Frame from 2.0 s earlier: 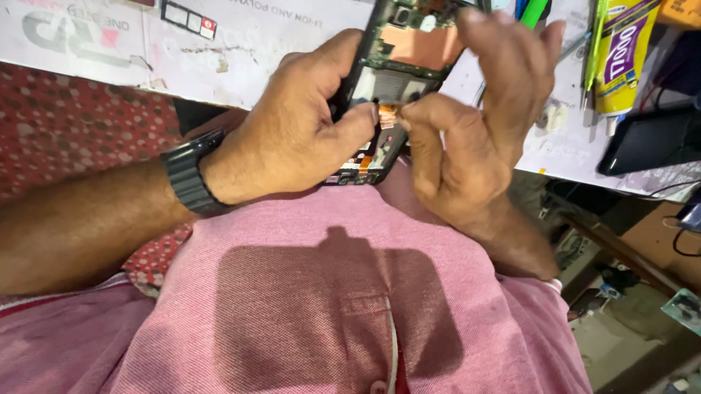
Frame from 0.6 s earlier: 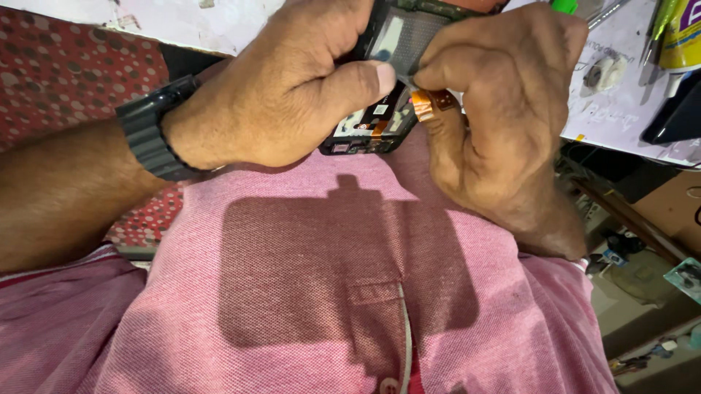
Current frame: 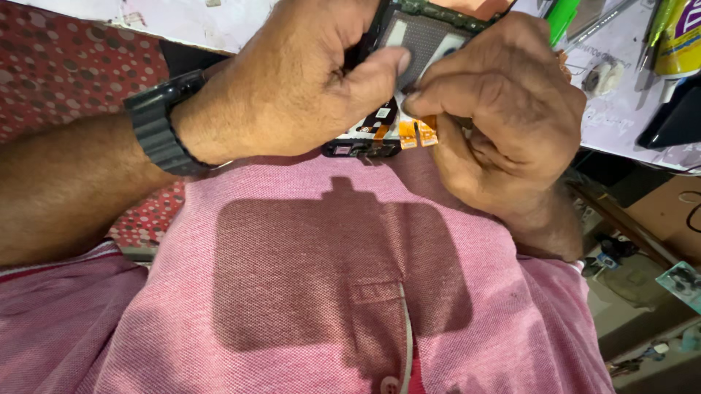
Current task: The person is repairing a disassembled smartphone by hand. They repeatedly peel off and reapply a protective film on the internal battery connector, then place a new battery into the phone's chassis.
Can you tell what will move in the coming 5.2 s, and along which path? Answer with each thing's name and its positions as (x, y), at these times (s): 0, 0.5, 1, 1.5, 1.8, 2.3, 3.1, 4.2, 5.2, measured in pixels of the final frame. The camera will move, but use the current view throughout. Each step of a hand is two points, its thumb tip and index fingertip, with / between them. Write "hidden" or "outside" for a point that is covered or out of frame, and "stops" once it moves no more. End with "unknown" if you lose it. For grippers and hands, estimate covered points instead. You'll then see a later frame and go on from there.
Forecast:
disassembled smartphone: (414, 53) (413, 45) (414, 45) (413, 39) stops
flex cable with orange connector: (412, 127) (414, 129) (424, 135) (427, 143) (427, 144) (409, 144) (421, 151) (422, 150) (417, 155)
left hand: (398, 61)/(391, 51) (403, 73)/(401, 55) (399, 69)/(393, 56) (399, 66)/(396, 48) (397, 71)/(397, 50) (388, 88)/(383, 54) (393, 89)/(379, 66) (393, 87)/(386, 64) (390, 90)/(383, 58)
right hand: (425, 97)/(423, 97) (395, 114)/(418, 84) (416, 128)/(421, 110) (394, 143)/(419, 123) (380, 144)/(412, 120) (376, 133)/(410, 101) (395, 149)/(412, 92) (375, 154)/(403, 119) (376, 155)/(399, 113)

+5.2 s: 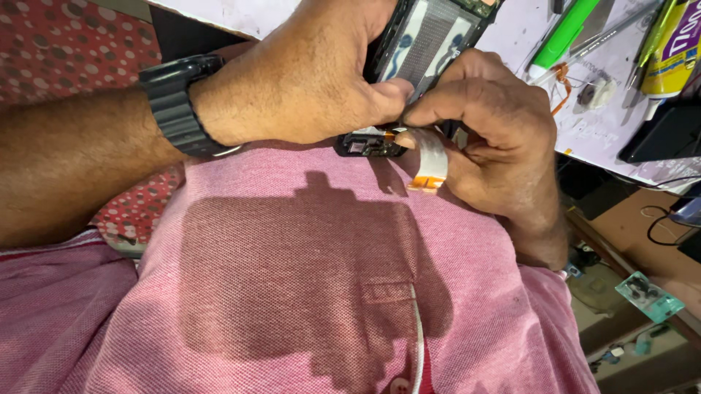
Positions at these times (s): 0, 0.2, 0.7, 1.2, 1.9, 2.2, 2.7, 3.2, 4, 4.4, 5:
disassembled smartphone: (429, 42) (430, 42) (431, 42) (435, 41) (440, 46) (443, 41) (444, 41) (447, 37) (449, 45) (452, 31) (500, 33)
flex cable with orange connector: (430, 155) (424, 154) (430, 154) (421, 144) (426, 135) (429, 130) (432, 129) (431, 124) (441, 103) (445, 80) (467, 66)
left hand: (407, 89)/(403, 58) (412, 86)/(403, 60) (398, 87)/(398, 53) (420, 84)/(415, 61) (432, 81)/(443, 36) (426, 74)/(442, 31) (436, 70)/(450, 28) (436, 70)/(452, 24) (394, 119)/(433, 51) (416, 102)/(446, 13) (431, 103)/(492, 11)
right hand: (389, 154)/(415, 113) (388, 141)/(411, 111) (390, 143)/(417, 115) (401, 123)/(419, 108) (395, 116)/(423, 100) (396, 112)/(429, 97) (396, 112)/(428, 95) (404, 102)/(437, 95) (416, 95)/(449, 101) (416, 91)/(578, 14) (456, 76)/(512, 14)

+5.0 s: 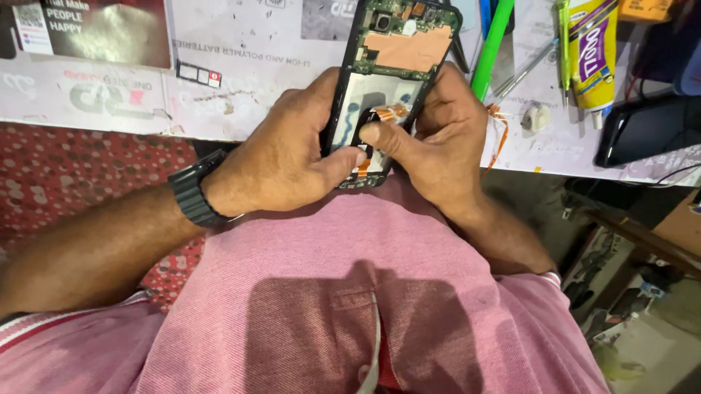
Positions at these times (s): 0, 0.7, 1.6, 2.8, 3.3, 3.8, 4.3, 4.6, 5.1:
disassembled smartphone: (386, 94) (400, 102) (384, 111) (377, 109) (378, 109) (374, 109) (374, 111) (372, 114) (375, 119)
flex cable with orange connector: (373, 120) (380, 139) (365, 146) (359, 145) (362, 145) (359, 145) (357, 147) stops
left hand: (356, 151)/(371, 84) (385, 128)/(377, 84) (363, 112)/(355, 76) (366, 105)/(356, 65) (367, 108)/(362, 56) (366, 98)/(356, 46) (367, 95)/(351, 60) (367, 98)/(351, 67) (367, 103)/(352, 73)
right hand: (366, 129)/(393, 80) (392, 113)/(399, 73) (375, 121)/(382, 79) (386, 116)/(388, 81) (380, 112)/(404, 77) (380, 109)/(392, 87) (381, 116)/(398, 92) (394, 98)/(433, 63) (390, 94)/(445, 36)

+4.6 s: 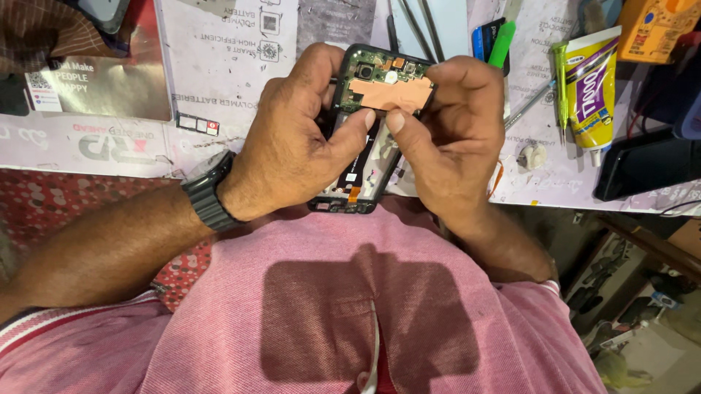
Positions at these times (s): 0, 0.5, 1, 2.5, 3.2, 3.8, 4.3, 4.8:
disassembled smartphone: (372, 127) (376, 131) (371, 133) (372, 136) stops
left hand: (368, 111)/(352, 80) (367, 116)/(353, 86) (366, 109)/(350, 87) (372, 109)/(350, 96) (373, 111)/(355, 97) (365, 116)/(339, 105) (370, 118)/(343, 104) (371, 119)/(348, 103)
right hand: (395, 111)/(434, 77) (391, 107)/(446, 51) (389, 108)/(442, 46) (387, 108)/(429, 53) (388, 108)/(429, 51) (380, 115)/(422, 56) (380, 115)/(418, 54) (386, 118)/(422, 57)

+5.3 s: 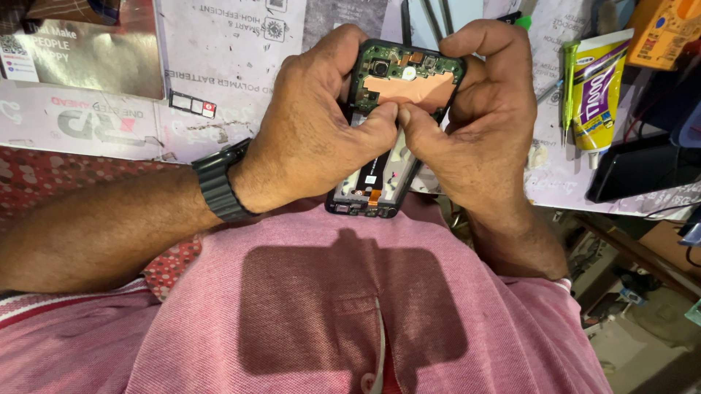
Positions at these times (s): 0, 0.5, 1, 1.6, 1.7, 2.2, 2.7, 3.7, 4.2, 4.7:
disassembled smartphone: (391, 127) (390, 130) (387, 131) (384, 132) (386, 133) (392, 127) (386, 129) (377, 128) stops
flex cable with orange connector: (377, 162) (377, 163) (373, 166) (371, 166) (370, 170) (379, 159) (373, 156) (363, 158) stops
left hand: (392, 105)/(369, 87) (379, 116)/(360, 94) (370, 118)/(364, 86) (376, 120)/(365, 88) (381, 115)/(358, 93) (387, 110)/(378, 73) (371, 123)/(364, 73) (368, 121)/(352, 88) (371, 120)/(353, 96) (372, 118)/(351, 95)
right hand: (405, 103)/(453, 39) (405, 107)/(455, 44) (402, 108)/(450, 44) (400, 110)/(446, 45) (403, 112)/(446, 48) (408, 120)/(466, 35) (401, 124)/(463, 51) (383, 127)/(396, 117) (388, 127)/(420, 110) (391, 129)/(426, 101)

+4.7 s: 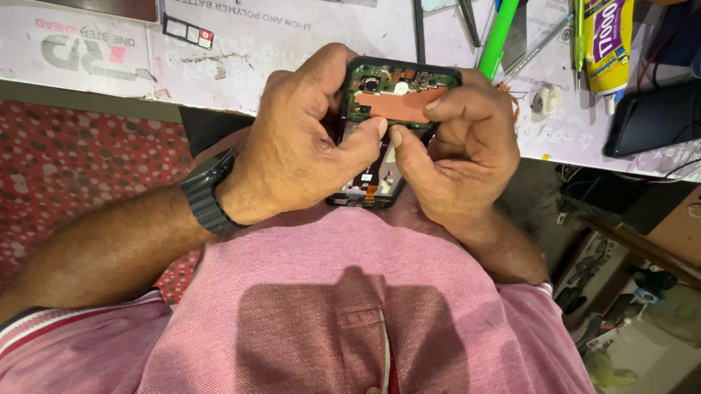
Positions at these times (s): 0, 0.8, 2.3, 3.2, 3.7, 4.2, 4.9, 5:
disassembled smartphone: (386, 131) (392, 132) (398, 132) (399, 133) (397, 132) (403, 120) (397, 105) (399, 102)
flex cable with orange connector: (372, 164) (379, 162) (385, 166) (385, 168) (386, 162) (391, 152) (384, 140) (387, 138)
left hand: (383, 120)/(362, 97) (386, 122)/(365, 102) (395, 113)/(375, 109) (395, 117)/(377, 105) (388, 121)/(374, 100) (371, 131)/(387, 64) (379, 124)/(398, 80) (386, 120)/(397, 80)
right hand: (402, 129)/(439, 102) (411, 120)/(446, 98) (413, 114)/(482, 66) (410, 111)/(483, 40) (413, 117)/(477, 46) (412, 126)/(504, 26) (399, 118)/(420, 77) (397, 111)/(419, 73)

